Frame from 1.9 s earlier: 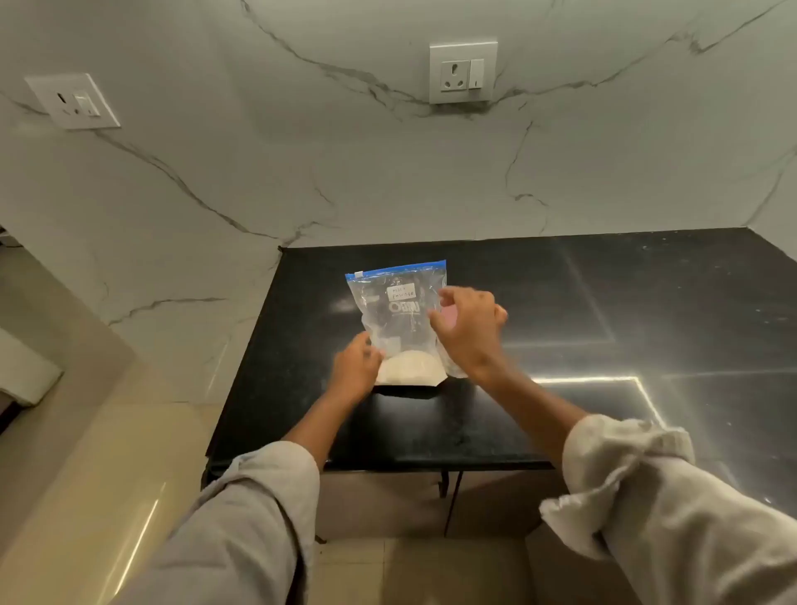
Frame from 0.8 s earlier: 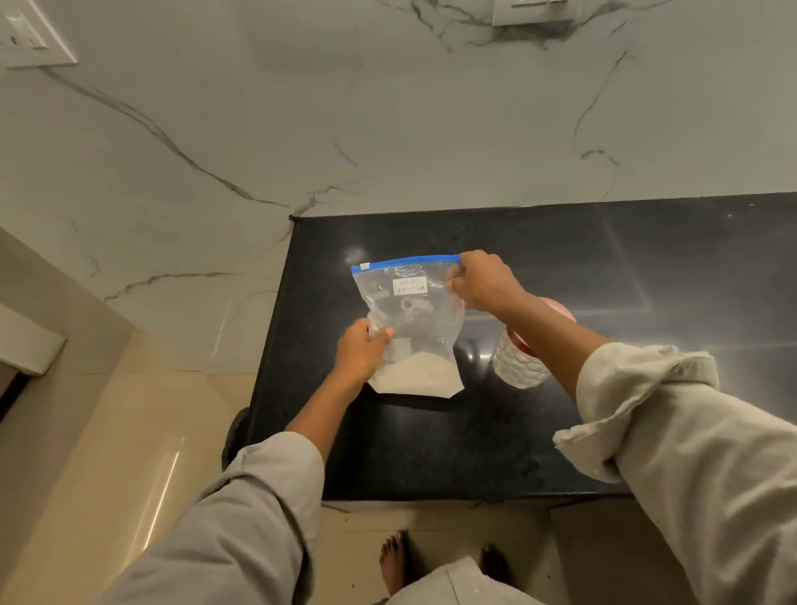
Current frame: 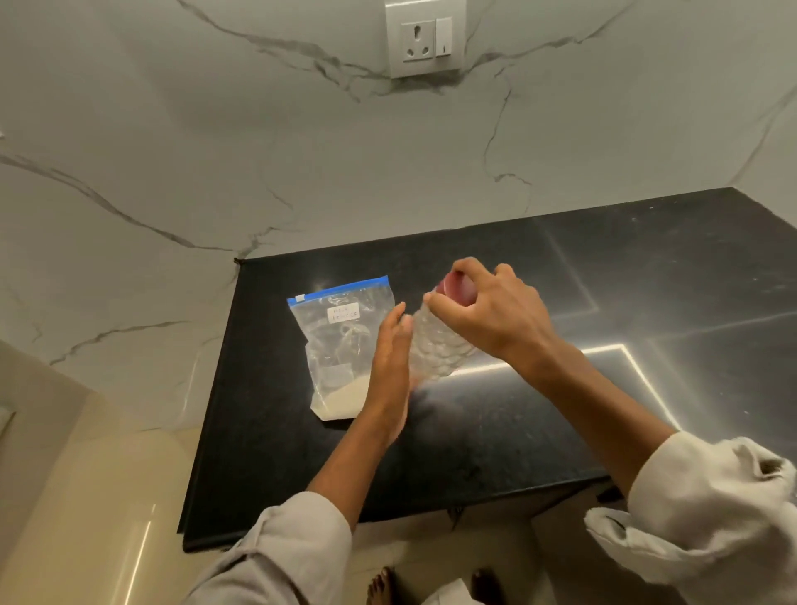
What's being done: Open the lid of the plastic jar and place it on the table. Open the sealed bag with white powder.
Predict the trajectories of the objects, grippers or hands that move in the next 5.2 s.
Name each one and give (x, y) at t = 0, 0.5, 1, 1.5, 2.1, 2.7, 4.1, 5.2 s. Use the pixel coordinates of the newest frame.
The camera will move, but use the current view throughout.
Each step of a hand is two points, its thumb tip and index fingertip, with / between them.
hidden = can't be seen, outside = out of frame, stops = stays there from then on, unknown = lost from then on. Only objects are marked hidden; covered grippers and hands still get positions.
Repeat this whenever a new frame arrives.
clear textured plastic jar: (441, 334) (455, 362) (446, 375) (435, 380) (425, 377) (425, 364) (411, 348) (447, 341)
red jar lid: (466, 292) (481, 311) (474, 334) (459, 347) (421, 337) (427, 320) (508, 339) (505, 353)
left hand: (413, 318)/(412, 304) (406, 346)/(448, 353) (411, 349)/(451, 354) (415, 347)/(462, 362) (411, 350)/(462, 356) (412, 340)/(462, 347) (402, 338)/(437, 345) (416, 391)/(434, 400)
right hand: (430, 292)/(454, 264) (443, 309)/(467, 284) (429, 343)/(455, 302) (444, 389)/(427, 314) (400, 370)/(381, 287) (405, 348)/(411, 289) (485, 352)/(521, 334) (431, 369)/(472, 316)

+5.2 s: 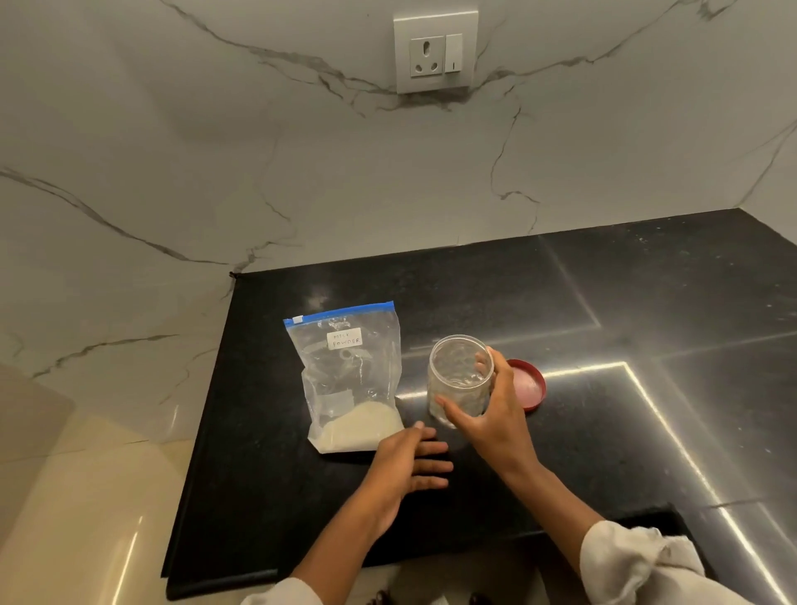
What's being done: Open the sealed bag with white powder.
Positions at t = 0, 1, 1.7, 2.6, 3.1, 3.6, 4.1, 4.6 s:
clear zip bag with blue seal: (350, 377) (351, 385) (346, 397) (348, 406) (336, 406) (333, 409) (333, 401) (332, 403)
clear textured plastic jar: (458, 382) (376, 428) stops
left hand: (420, 424)/(438, 432) (302, 316)/(306, 319) (287, 337)/(290, 340) (276, 356)/(277, 353) (246, 369)/(248, 369) (220, 368)/(234, 388) (331, 372)/(350, 375) (329, 381)/(343, 388)
right hand: (437, 403)/(481, 346) (342, 322)/(360, 333) (291, 339)/(297, 337) (281, 357)/(289, 350) (383, 365)/(387, 363) (365, 388)/(371, 373) (349, 376)/(339, 366) (336, 393)/(328, 383)

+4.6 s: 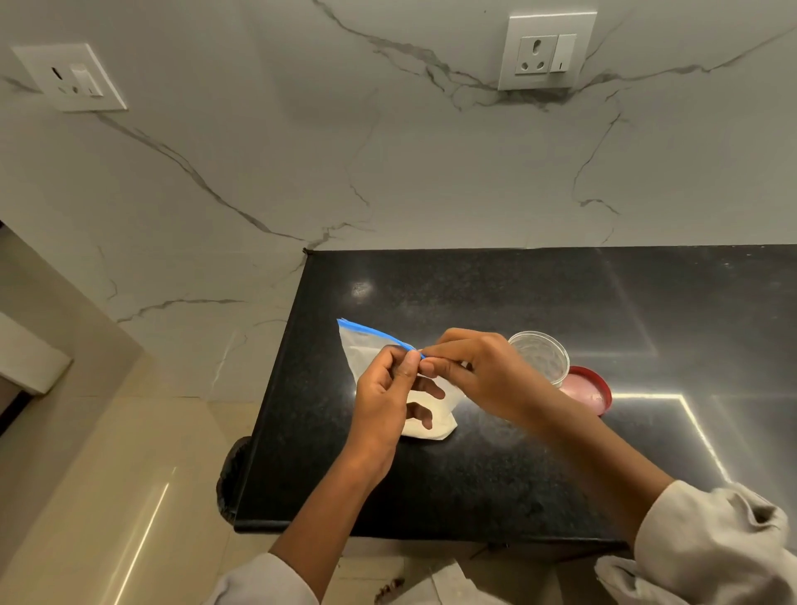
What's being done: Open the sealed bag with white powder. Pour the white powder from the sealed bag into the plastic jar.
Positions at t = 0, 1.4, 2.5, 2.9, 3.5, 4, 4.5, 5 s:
clear zip bag with blue seal: (405, 377) (419, 373) (439, 384) (452, 381) (401, 317) stops
clear textured plastic jar: (536, 364) (536, 364) (536, 364) (536, 364) (542, 379) (537, 377) (460, 374) (448, 386)
left hand: (415, 352)/(424, 362) (413, 389)/(422, 380) (455, 417)/(433, 411) (453, 388)/(443, 354) (411, 289)/(398, 283) (516, 409)/(488, 348) (459, 409)/(436, 360) (452, 430)/(421, 354)
right hand: (421, 364)/(411, 355) (466, 329)/(464, 335) (487, 331)/(466, 325) (535, 341)/(543, 325) (501, 402)/(566, 341) (524, 421)/(555, 352) (445, 411)/(465, 353) (544, 391)/(560, 371)

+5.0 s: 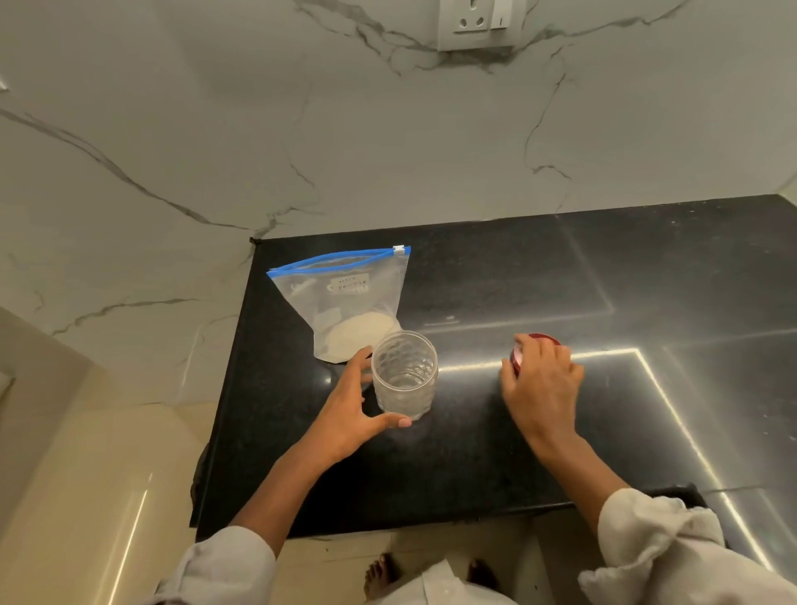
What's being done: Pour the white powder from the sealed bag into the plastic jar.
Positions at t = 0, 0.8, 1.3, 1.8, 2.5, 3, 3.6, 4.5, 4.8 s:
clear zip bag with blue seal: (349, 303) (349, 303) (356, 299) (415, 202) (470, 253) (501, 270) (501, 284) (494, 292) (481, 292)
red jar lid: (537, 355) (463, 394) stops
left hand: (415, 418)/(379, 343) (337, 356)/(344, 344) (395, 241)/(390, 241) (456, 110)/(440, 118) (527, 141)/(509, 153) (463, 220)/(448, 221) (434, 283)/(415, 271) (408, 316)/(407, 309) (396, 324)/(397, 313)
right hand: (506, 366)/(520, 344) (474, 394)/(472, 367) (453, 293)/(452, 298) (513, 258)/(504, 256) (541, 285)/(505, 276) (577, 263)/(571, 249) (571, 264)/(566, 254) (565, 250)/(561, 232) (558, 238)/(548, 224)

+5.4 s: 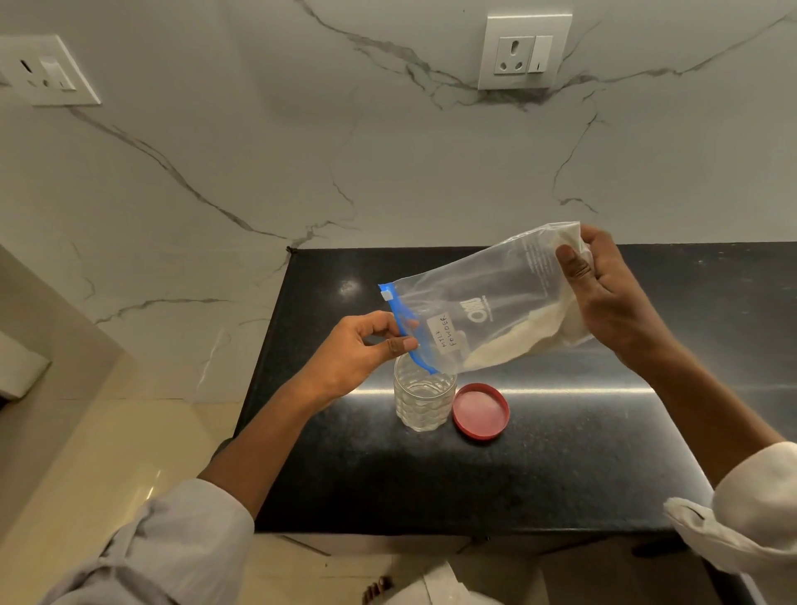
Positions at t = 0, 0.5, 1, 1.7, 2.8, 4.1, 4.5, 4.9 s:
clear zip bag with blue seal: (488, 303) (476, 304) (464, 302) (451, 301) (442, 309) stops
left hand: (411, 339)/(415, 327) (404, 345)/(411, 330) (394, 350)/(400, 337) (394, 361)/(400, 349) (391, 362)/(394, 352) stops
right hand: (563, 248)/(555, 229) (547, 244)/(542, 227) (527, 236)/(521, 217) (502, 229)/(499, 208) (482, 239)/(481, 215) (470, 238)/(473, 208) (471, 231)/(475, 200) (469, 239)/(471, 207)

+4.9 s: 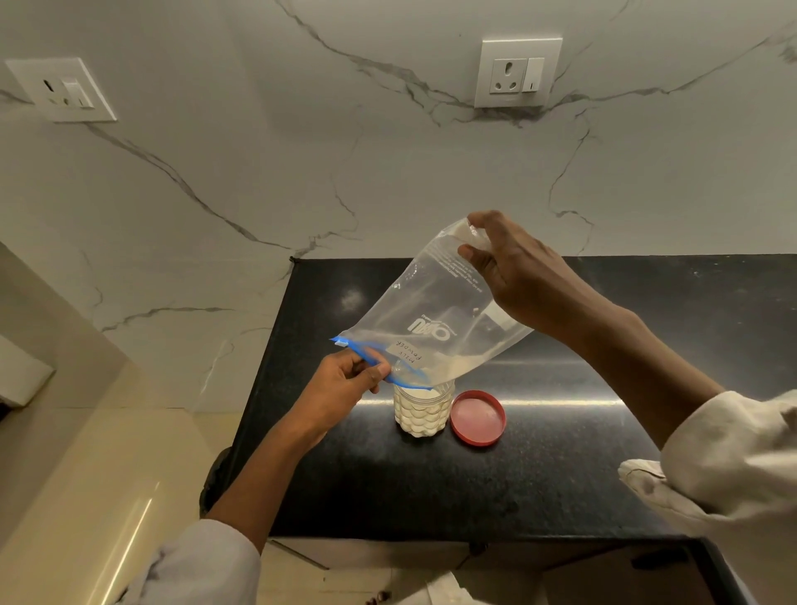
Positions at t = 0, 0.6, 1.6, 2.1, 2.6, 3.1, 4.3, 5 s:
clear zip bag with blue seal: (435, 312) (436, 315) (442, 308) (446, 309) (442, 314) (450, 313) (452, 310) (451, 306)
right hand: (463, 247)/(465, 217) (469, 249)/(470, 227) (487, 244)/(485, 228) (494, 247)/(491, 232) (481, 253)/(478, 238) (506, 262)/(487, 246) (510, 229)/(504, 234) (510, 223)/(506, 226)

